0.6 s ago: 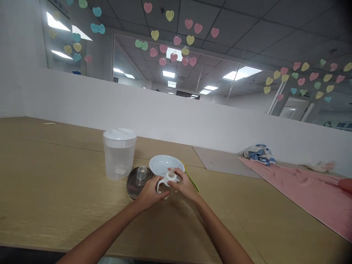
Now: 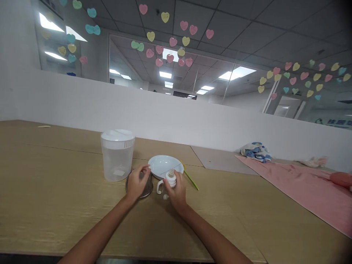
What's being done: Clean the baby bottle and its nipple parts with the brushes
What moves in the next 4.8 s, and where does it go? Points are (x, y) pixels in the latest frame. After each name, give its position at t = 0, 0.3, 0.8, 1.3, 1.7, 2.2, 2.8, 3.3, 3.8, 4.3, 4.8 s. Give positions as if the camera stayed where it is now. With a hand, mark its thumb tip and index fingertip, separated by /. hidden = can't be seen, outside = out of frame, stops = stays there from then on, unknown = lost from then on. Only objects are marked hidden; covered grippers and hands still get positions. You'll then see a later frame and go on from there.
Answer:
clear dome bottle cap: (142, 175) (143, 174) (162, 170) (170, 176) (170, 176) (170, 175) (169, 176) (171, 175) (170, 174) (171, 173) (192, 164)
left hand: (151, 172)/(152, 169) (144, 177)/(146, 171) (161, 172)/(158, 168) (168, 182)/(172, 171) (169, 181)/(170, 171) (169, 182)/(170, 172) (169, 179)/(170, 172) (170, 183)/(170, 170) (172, 185)/(167, 168) (173, 185)/(167, 167) (175, 186)/(168, 169)
right hand: (167, 180)/(170, 172) (167, 180)/(172, 171) (168, 184)/(176, 169) (167, 184)/(176, 169) (167, 183)/(174, 168) (167, 185)/(174, 168) (168, 185)/(174, 168) (175, 184)/(176, 169) (169, 179)/(171, 170) (170, 177)/(171, 169) (189, 168)/(197, 160)

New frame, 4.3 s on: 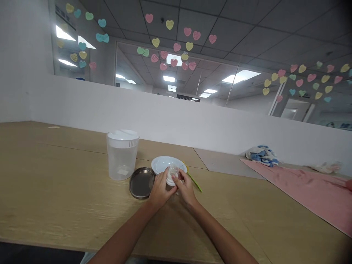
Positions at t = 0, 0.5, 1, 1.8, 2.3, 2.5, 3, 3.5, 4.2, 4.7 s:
clear dome bottle cap: (174, 173) (195, 164) (182, 169) hidden hidden hidden hidden hidden hidden hidden
white bottle collar ring: (172, 178) (172, 177) (173, 177) (172, 176) (173, 177) (173, 177) (173, 178) (181, 167) (197, 162) (189, 167)
clear silicone nipple with straw: hidden (173, 171) (173, 171) (173, 171) (174, 173) (173, 173) (174, 172) (185, 162) (203, 163) (190, 167)
right hand: (173, 176)/(174, 169) (192, 168)/(200, 160) (183, 171)/(182, 164) (170, 180)/(171, 169) (174, 181)/(174, 164) (181, 173)/(181, 161) (177, 179)/(175, 168) (181, 171)/(180, 164) (197, 164)/(197, 165) (185, 170)/(192, 165)

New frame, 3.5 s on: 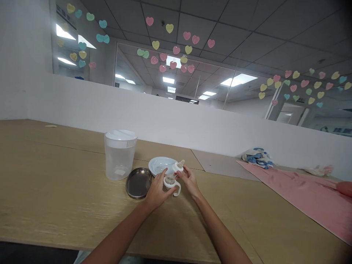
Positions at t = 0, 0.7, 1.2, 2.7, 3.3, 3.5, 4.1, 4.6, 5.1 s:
white bottle collar ring: (178, 168) (194, 163) (185, 168) (180, 168) (174, 173) (179, 166) (172, 175) (169, 179) (171, 181)
clear silicone nipple with straw: (182, 163) (199, 164) (187, 168) (185, 169) (179, 174) (184, 168) hidden hidden (174, 181)
left hand: (175, 187)/(168, 168) (175, 187)/(169, 169) (175, 187)/(169, 169) (175, 187)/(170, 170) (175, 187)/(170, 170) (176, 188)/(170, 169) (169, 183)/(169, 170) (170, 183)/(171, 171) (175, 187)/(173, 173)
right hand: (178, 171)/(177, 165) (193, 165)/(194, 166) (181, 171)/(189, 166) (180, 172)/(183, 166) (179, 171)/(178, 171) (184, 168)/(183, 167) (174, 183)/(173, 175) (173, 181)/(171, 173) (177, 180)/(173, 177)

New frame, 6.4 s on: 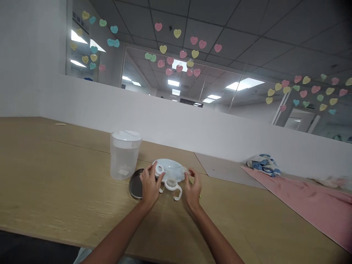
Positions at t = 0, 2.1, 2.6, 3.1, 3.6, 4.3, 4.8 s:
translucent pitcher with white lid: (125, 155) hidden (138, 155) (139, 155) (138, 155) (141, 154) (148, 160)
right hand: (188, 174)/(188, 170) (177, 183)/(172, 176) stops

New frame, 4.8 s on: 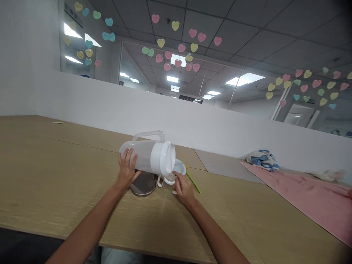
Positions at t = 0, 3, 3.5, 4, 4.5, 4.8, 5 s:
clear silicone nipple with straw: hidden hidden (171, 169) (172, 157) (170, 146) (159, 145) (155, 154)
translucent pitcher with white lid: (147, 157) (125, 153) stops
yellow sponge brush with green handle: (191, 180) (191, 180) (196, 176) (208, 169) (199, 161) (196, 163) (200, 163)
left hand: (143, 168)/(138, 155) (141, 155)/(139, 146) (169, 172)/(173, 171) (171, 161)/(171, 162) (172, 149)/(172, 150) (163, 150)/(160, 152) (156, 157)/(152, 159)
right hand: (177, 179)/(172, 173) (193, 171)/(193, 167) (193, 183)/(193, 177) (199, 176)/(198, 170) (190, 173)/(187, 164) (192, 174)/(186, 166) (194, 172)/(189, 164)

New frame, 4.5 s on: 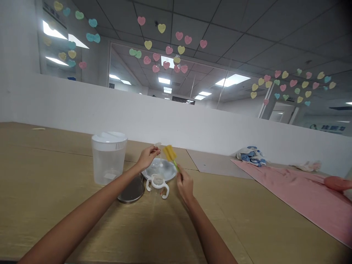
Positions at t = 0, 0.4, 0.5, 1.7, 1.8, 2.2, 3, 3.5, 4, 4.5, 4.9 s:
clear silicone nipple with straw: (157, 147) (146, 148) (142, 157) (146, 163) (148, 162) (149, 161) (143, 165) (147, 163) (138, 167) (135, 171) hidden
yellow sponge brush with green handle: (174, 163) (172, 164) (176, 163) (166, 171) (167, 170) (171, 164) (160, 170) (161, 169) (157, 172) (167, 164) (170, 167)
left hand: (160, 151)/(160, 152) (150, 152)/(148, 154) (143, 160)/(140, 162) (146, 164)/(147, 163) (150, 165)/(150, 162) (147, 167)/(150, 156) (142, 166)/(146, 161) (146, 170)/(149, 163) (137, 163)/(141, 166) (138, 169)/(138, 167) (139, 175)/(138, 163)
right hand: (179, 174)/(176, 165) (181, 174)/(175, 167) (183, 173)/(178, 165) (172, 175)/(169, 170) (172, 175)/(169, 170) (179, 173)/(174, 166) (174, 175)/(167, 172) (175, 177)/(166, 172) (172, 179)/(165, 174) (177, 175)/(172, 168) (180, 173)/(175, 169)

